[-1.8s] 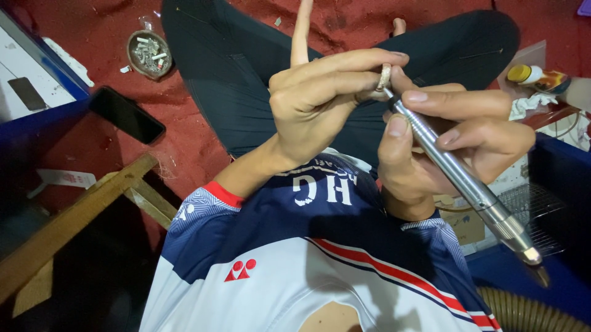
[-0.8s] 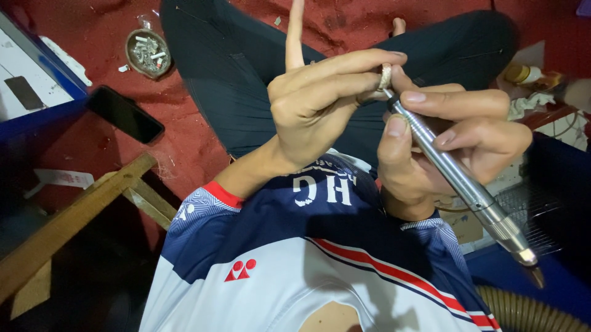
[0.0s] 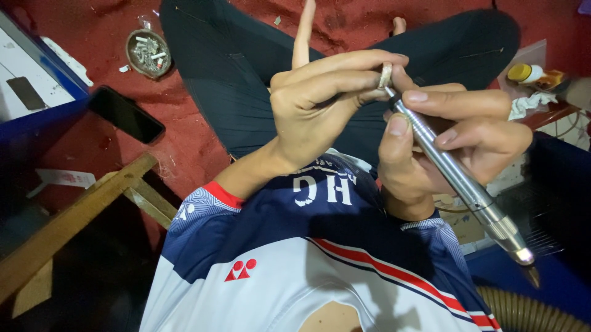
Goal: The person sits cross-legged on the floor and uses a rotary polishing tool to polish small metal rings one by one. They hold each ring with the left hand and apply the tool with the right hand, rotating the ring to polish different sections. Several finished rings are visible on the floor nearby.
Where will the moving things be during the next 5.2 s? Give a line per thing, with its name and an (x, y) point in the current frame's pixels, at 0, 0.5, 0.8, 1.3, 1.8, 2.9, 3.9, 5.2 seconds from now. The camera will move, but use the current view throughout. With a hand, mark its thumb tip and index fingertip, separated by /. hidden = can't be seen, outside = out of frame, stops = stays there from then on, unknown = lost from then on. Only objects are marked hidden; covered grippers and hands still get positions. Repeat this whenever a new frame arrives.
silver rotary polishing tool: (459, 177) (454, 175) (450, 176) (452, 176) (453, 178) (454, 179) (450, 182) (521, 106)
small metal ring: (385, 76) (385, 74) (382, 75) (383, 76) (382, 77) (385, 77) (384, 78) (376, 97)
left hand: (384, 87)/(384, 86) (373, 80)/(386, 83) (379, 83)/(382, 87) (382, 88)/(386, 89) (381, 87)/(385, 86) (372, 82)/(383, 81) (378, 87)/(384, 87) (385, 102)/(383, 66)
right hand: (396, 118)/(452, 129) (394, 115)/(448, 130) (391, 115)/(447, 132) (395, 119)/(447, 133) (398, 120)/(449, 136) (400, 119)/(451, 135) (398, 121)/(447, 137) (489, 80)/(513, 81)

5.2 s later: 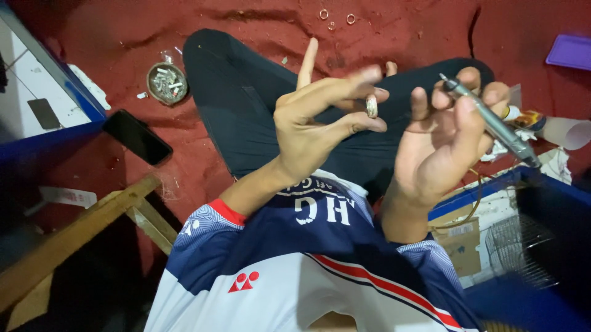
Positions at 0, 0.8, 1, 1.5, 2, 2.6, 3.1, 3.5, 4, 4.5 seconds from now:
silver rotary polishing tool: (490, 120) (496, 123) (502, 155) (460, 208) (458, 206) (462, 199) stops
small metal ring: (371, 106) (360, 84) (365, 88) (362, 111) (367, 106) (367, 109) (368, 111) stops
left hand: (378, 111)/(376, 81) (370, 108)/(363, 90) (369, 104)/(368, 98) (360, 121)/(365, 118) (364, 119)/(366, 121) (358, 116)/(363, 120) (354, 111)/(367, 121) (350, 113)/(368, 123) (360, 115)/(366, 124) (362, 116)/(374, 119)
right hand: (463, 98)/(482, 100) (445, 98)/(478, 103) (437, 113)/(495, 124) (380, 145)/(444, 168) (382, 145)/(442, 166) (391, 143)/(448, 166) stops

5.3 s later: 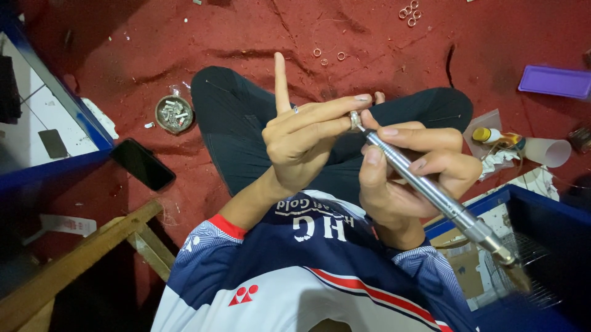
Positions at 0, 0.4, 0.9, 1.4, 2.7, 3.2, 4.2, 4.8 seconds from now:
silver rotary polishing tool: (437, 195) (429, 200) (427, 197) (429, 194) (424, 196) (444, 192) (427, 213) (441, 210)
left hand: (350, 118)/(360, 126) (339, 120)/(355, 128) (348, 121)/(355, 127) (354, 124)/(354, 124) (341, 118)/(358, 117) (349, 128)/(362, 122) (342, 128)/(352, 134) (344, 135)/(357, 135)
right hand: (373, 148)/(423, 163) (366, 151)/(415, 166) (366, 148)/(414, 163) (369, 147)/(416, 161) (370, 145)/(413, 162) (389, 144)/(433, 161) (363, 155)/(423, 176) (378, 153)/(439, 173)

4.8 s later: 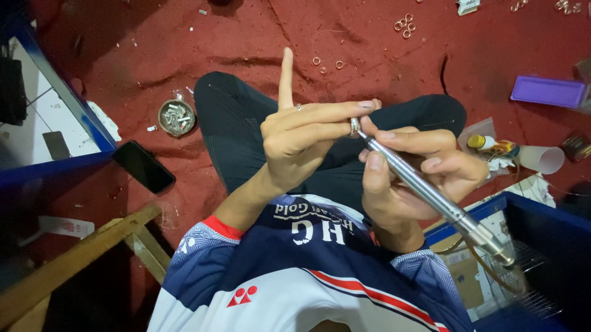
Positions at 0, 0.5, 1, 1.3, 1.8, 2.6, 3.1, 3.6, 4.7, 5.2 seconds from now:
silver rotary polishing tool: (435, 198) (443, 196) (447, 195) (444, 199) (438, 200) (438, 203) (435, 209) (435, 208) (439, 201) (425, 208)
right hand: (376, 146)/(432, 164) (380, 146)/(433, 159) (380, 147)/(434, 158) (377, 151)/(431, 163) (374, 154)/(425, 164) (371, 158)/(420, 164) (372, 162)/(419, 171) (371, 162)/(422, 172) (380, 153)/(423, 164) (371, 163)/(415, 173)

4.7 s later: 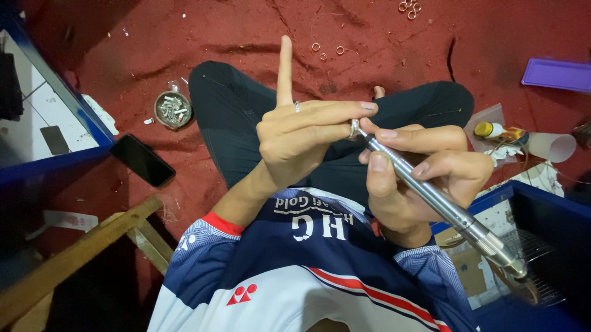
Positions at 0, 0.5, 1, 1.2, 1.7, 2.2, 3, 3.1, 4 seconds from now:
silver rotary polishing tool: (441, 203) (427, 209) (427, 208) (427, 208) (431, 205) (434, 210) (441, 213) (441, 210) (424, 210)
left hand: (350, 128)/(359, 132) (347, 122)/(361, 124) (343, 119)/(357, 121) (345, 118)/(358, 119) (345, 123)/(356, 131) (352, 129)/(360, 133) (348, 129)/(368, 128) (347, 134)/(368, 129) (338, 124)/(357, 127)
right hand: (378, 150)/(426, 162) (369, 161)/(416, 172) (373, 154)/(418, 169) (372, 154)/(416, 169) (375, 151)/(419, 168) (378, 156)/(418, 169) (382, 161)/(425, 171) (385, 156)/(427, 169) (373, 156)/(409, 171)

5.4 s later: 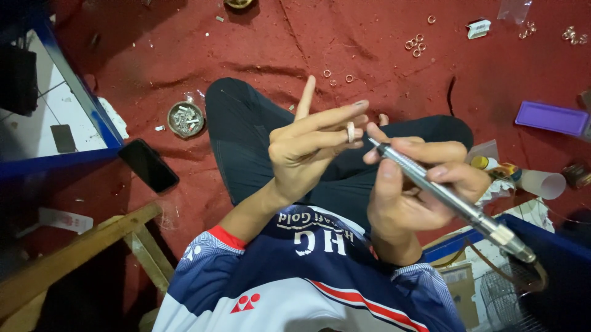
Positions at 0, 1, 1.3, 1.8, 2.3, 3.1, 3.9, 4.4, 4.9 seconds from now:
silver rotary polishing tool: (452, 200) (433, 205) (434, 205) (434, 205) (433, 204) (436, 206) (432, 213) stops
left hand: (351, 142)/(356, 142) (347, 143)/(356, 144) (345, 142)/(354, 145) (350, 142)/(355, 143) (346, 138)/(358, 146) (348, 145)/(359, 145) (349, 140)/(359, 142) (351, 139)/(356, 137) (343, 133)/(357, 138)
right hand: (389, 155)/(435, 173) (370, 159)/(415, 178) (371, 158)/(416, 177) (373, 155)/(417, 176) (374, 157)/(415, 174) (375, 158)/(415, 174) (371, 167)/(414, 180) (370, 163)/(411, 177) (375, 163)/(414, 179)

